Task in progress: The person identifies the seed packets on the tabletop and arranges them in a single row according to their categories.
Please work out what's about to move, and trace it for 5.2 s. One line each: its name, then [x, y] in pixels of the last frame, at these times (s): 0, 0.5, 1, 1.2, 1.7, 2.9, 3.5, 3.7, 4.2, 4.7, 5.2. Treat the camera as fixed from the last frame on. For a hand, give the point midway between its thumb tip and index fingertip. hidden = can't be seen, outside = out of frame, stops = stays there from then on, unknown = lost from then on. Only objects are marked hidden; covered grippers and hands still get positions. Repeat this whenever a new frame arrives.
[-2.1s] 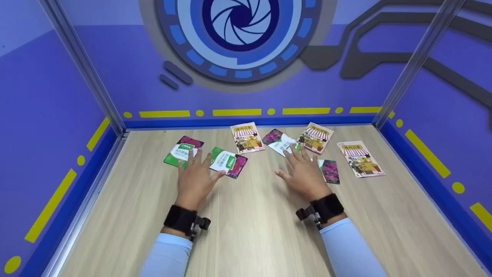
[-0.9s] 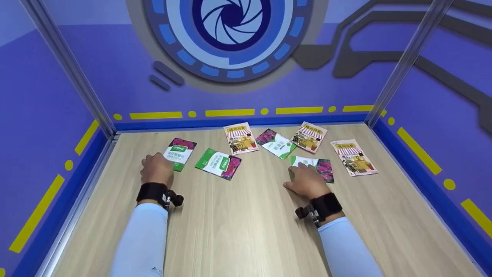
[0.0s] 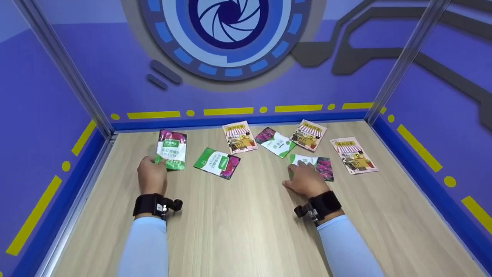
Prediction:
green impatiens seed packet: [171, 149] [193, 136] [222, 133] [231, 134] [241, 135] [243, 133] [243, 132] [243, 132] [243, 132] [241, 132] [219, 130]
left hand: [164, 164] [188, 155] [217, 156] [224, 158] [234, 160] [234, 158] [234, 158] [235, 159] [234, 159] [231, 157] [210, 152]
right hand: [289, 177] [287, 160] [264, 151] [256, 150] [256, 157] [262, 157] [262, 156] [262, 157] [261, 156] [259, 157] [258, 167]

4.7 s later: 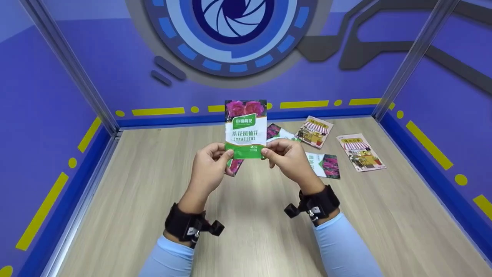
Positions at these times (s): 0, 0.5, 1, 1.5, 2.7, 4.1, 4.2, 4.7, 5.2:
green impatiens seed packet: [246, 129] [224, 127] [191, 141] [170, 153] [161, 157] [153, 157] stops
green impatiens seed packet: [231, 165] [231, 165] [231, 165] [231, 165] [231, 165] [231, 165] [231, 165] [225, 160] [216, 165]
left hand: [236, 154] [215, 149] [184, 157] [163, 167] [170, 172] [164, 166] [168, 163] [216, 168] [210, 175]
right hand: [265, 154] [263, 164] [270, 179] stops

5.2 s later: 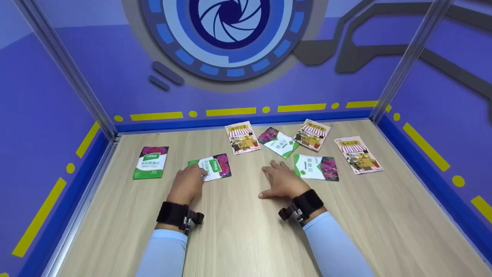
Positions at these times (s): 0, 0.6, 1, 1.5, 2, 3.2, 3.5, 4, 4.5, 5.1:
green impatiens seed packet: [210, 168] [202, 166] [185, 163] [181, 162] [180, 161] [179, 161] stops
white and green purple-flower seed packet: [316, 168] [316, 168] [316, 168] [316, 168] [316, 168] [316, 168] [316, 168] [322, 165] [320, 167] [305, 175]
left hand: [208, 179] [202, 178] [193, 175] [187, 175] [186, 173] [190, 172] stops

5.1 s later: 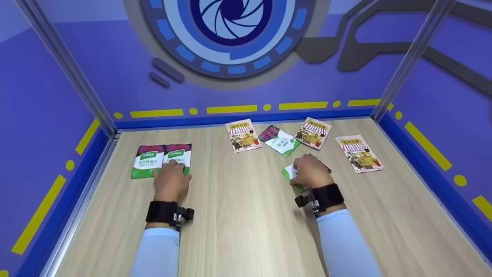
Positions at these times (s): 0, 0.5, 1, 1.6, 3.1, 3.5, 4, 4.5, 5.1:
white and green purple-flower seed packet: [306, 173] [283, 173] [268, 172] [243, 174] [211, 164] [203, 163] stops
left hand: [191, 172] [189, 173] [209, 170] [237, 183] [222, 176] [216, 175] stops
right hand: [295, 180] [277, 184] [265, 189] [250, 190] [250, 190] [257, 183] [271, 170] unknown

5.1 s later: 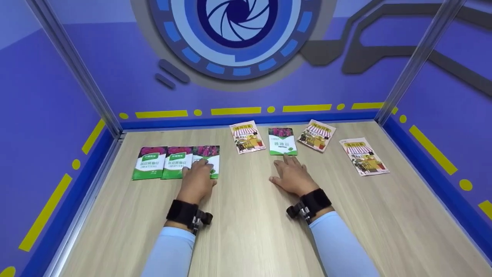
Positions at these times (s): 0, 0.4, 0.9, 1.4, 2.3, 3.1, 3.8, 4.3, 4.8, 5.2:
white and green purple-flower seed packet: [282, 142] [281, 142] [274, 166] [250, 173] [248, 172] [247, 169] [239, 163] [234, 162] stops
pink market-stall seed packet: [248, 137] [248, 137] [248, 137] [248, 137] [256, 137] [286, 145] stops
left hand: [218, 176] [219, 176] [220, 176] [233, 182] [251, 193] [248, 189] [211, 175] [214, 175] stops
right hand: [276, 172] [277, 170] [279, 180] [260, 186] [268, 160] [273, 174] [249, 185] [245, 183] [242, 187] [242, 186]

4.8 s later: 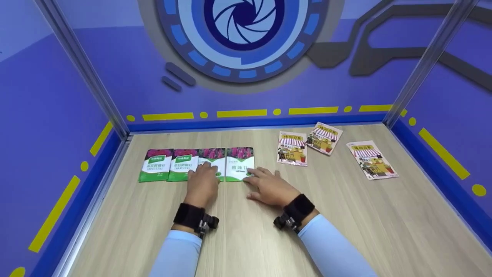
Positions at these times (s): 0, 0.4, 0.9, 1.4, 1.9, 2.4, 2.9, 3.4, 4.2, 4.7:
pink market-stall seed packet: [292, 148] [292, 148] [292, 148] [292, 148] [292, 148] [292, 148] [288, 150] [281, 153] [267, 158] [267, 159]
left hand: [221, 176] [223, 176] [225, 176] [238, 182] stops
right hand: [248, 190] [248, 189] [247, 189] [250, 187] [251, 186] [278, 168] [284, 172] [279, 176] [267, 182] [266, 183]

